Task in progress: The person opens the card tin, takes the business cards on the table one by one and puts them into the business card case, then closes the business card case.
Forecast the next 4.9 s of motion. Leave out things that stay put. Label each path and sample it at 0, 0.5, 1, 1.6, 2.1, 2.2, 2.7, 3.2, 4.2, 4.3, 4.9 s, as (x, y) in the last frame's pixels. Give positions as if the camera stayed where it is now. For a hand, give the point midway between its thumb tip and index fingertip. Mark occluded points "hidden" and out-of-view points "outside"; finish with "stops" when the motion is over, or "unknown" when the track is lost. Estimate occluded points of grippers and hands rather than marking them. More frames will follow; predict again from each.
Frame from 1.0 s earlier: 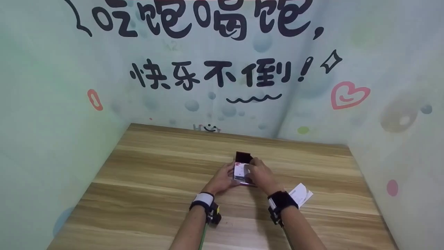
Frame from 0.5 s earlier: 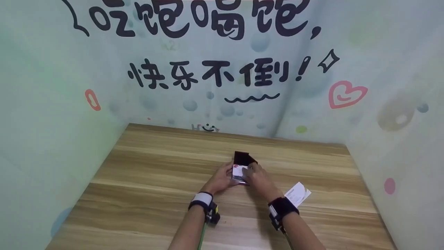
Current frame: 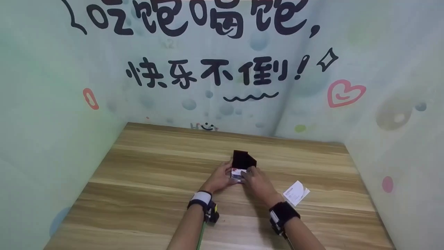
white business card: (296, 193) (296, 193) (296, 193) (296, 193) (297, 194) (298, 194) (301, 198) (302, 197) (291, 189) (289, 186) (275, 169)
right hand: (241, 172) (241, 173) (254, 178) (279, 190) (296, 191) (297, 190) (302, 194) (304, 195) (294, 187) (292, 185) (278, 169)

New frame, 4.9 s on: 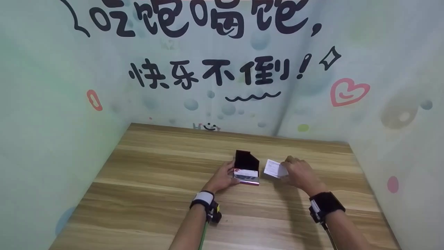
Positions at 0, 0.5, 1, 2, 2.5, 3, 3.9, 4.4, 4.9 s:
white business card: (276, 169) (262, 165) (254, 164) (244, 167) (244, 168) (244, 170) stops
right hand: (281, 169) (267, 164) (260, 161) (250, 163) (249, 164) (247, 167) (246, 174) (256, 160) (261, 162)

